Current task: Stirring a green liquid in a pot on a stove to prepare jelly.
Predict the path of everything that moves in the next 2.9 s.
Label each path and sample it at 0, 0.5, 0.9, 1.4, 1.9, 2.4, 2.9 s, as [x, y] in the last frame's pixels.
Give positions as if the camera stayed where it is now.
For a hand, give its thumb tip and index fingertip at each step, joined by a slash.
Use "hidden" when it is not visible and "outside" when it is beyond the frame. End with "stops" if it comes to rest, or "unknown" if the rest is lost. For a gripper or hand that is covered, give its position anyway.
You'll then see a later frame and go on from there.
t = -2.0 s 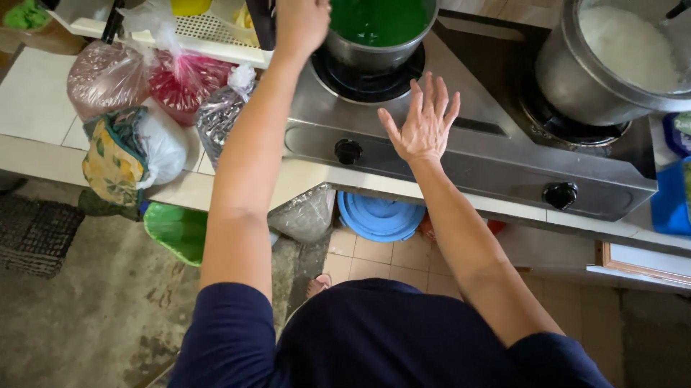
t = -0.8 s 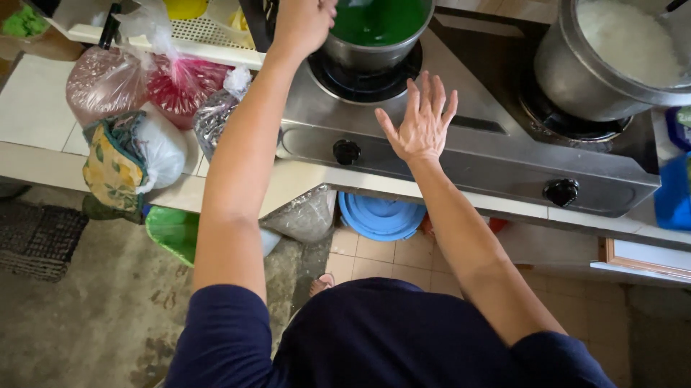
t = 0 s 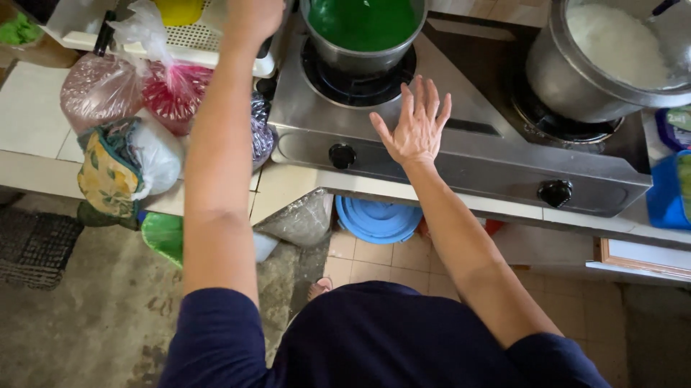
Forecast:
metal ladle with dark handle: [342, 21] [350, 15] [318, 19] [324, 25] [332, 32] [341, 31] [349, 31]
left hand: [294, 1]/[295, 8] [333, 8]/[334, 20] [287, 7]/[291, 23] [316, 6]/[317, 11] [313, 21]/[305, 22] [296, 6]/[290, 4] [332, 26]/[322, 32]

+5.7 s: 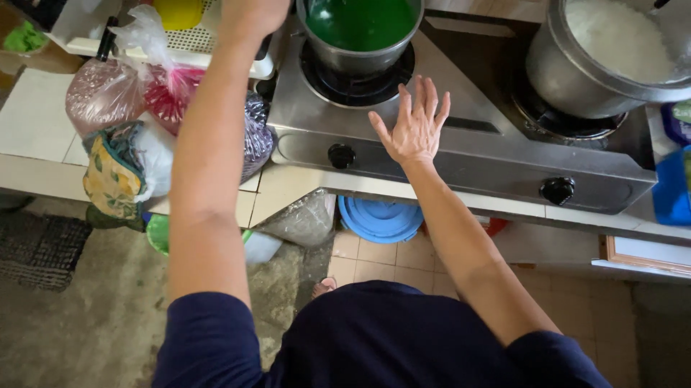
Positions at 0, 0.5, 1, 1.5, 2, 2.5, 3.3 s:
metal ladle with dark handle: hidden [356, 18] [311, 7] [347, 5] [352, 7] [356, 8] [319, 4]

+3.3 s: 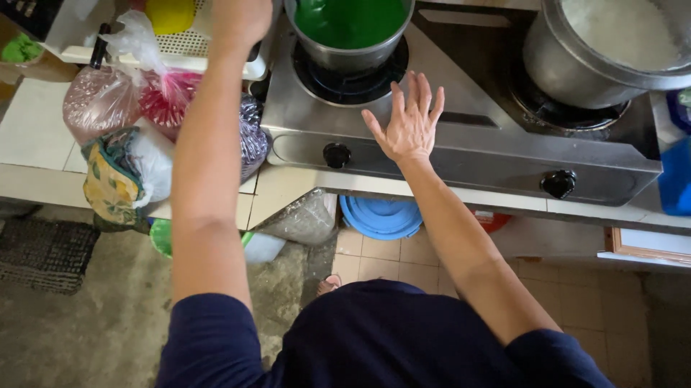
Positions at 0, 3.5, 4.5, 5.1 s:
metal ladle with dark handle: [302, 3] hidden outside [326, 30]
left hand: [294, 0]/[288, 9] outside outside [304, 14]/[296, 32]

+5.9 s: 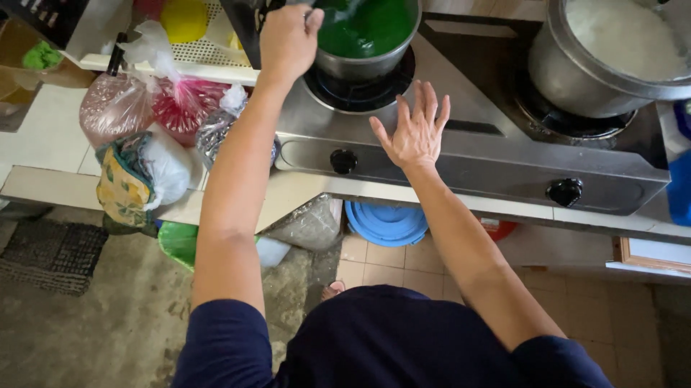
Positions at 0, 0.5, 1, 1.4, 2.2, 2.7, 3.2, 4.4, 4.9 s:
metal ladle with dark handle: [337, 14] [314, 29] [323, 1] [336, 38] [326, 4] [323, 36] [314, 8] hidden [329, 37]
left hand: [316, 14]/[311, 19] [288, 11]/[278, 14] [296, 5]/[299, 2] [317, 26]/[310, 37] [300, 12]/[299, 13] [303, 21]/[296, 19] [293, 3]/[285, 3] [309, 7]/[302, 9] [307, 27]/[299, 29]

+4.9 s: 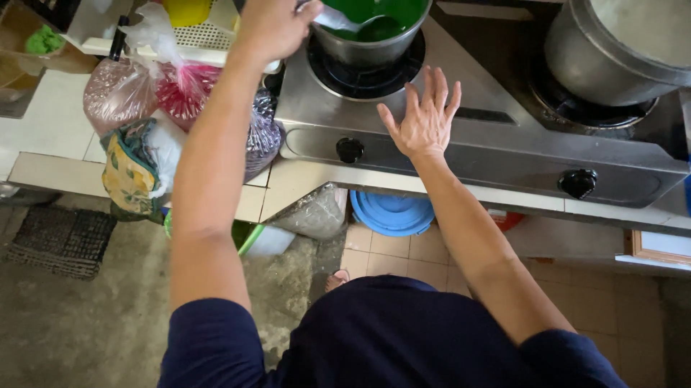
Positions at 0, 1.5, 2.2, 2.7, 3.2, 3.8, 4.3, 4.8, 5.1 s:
metal ladle with dark handle: [337, 20] [314, 0] [350, 19] [312, 1] outside [309, 6] [318, 13] [326, 21] [334, 19]
left hand: [313, 9]/[305, 12] outside [329, 12]/[327, 19] outside outside/[314, 2] outside outside/[306, 0] [303, 5]/[294, 12] outside

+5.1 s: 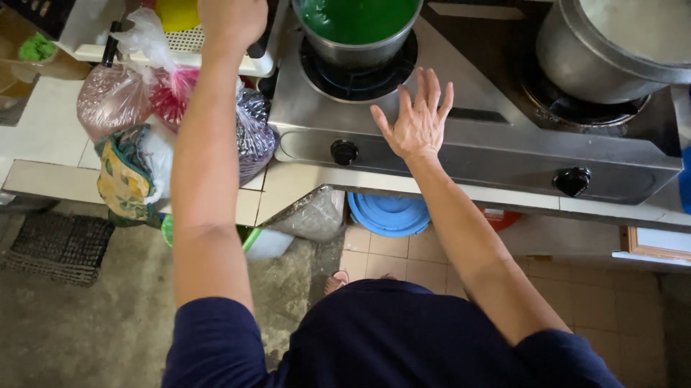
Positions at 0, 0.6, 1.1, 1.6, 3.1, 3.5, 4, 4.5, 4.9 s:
metal ladle with dark handle: [323, 21] [339, 16] [303, 2] hidden [321, 23] [329, 18] [339, 12] [304, 5] hidden
left hand: outside [315, 7]/[307, 1] outside [316, 1]/[308, 5] [297, 12]/[289, 13] outside [317, 10]/[313, 13] [267, 2]/[262, 1] outside

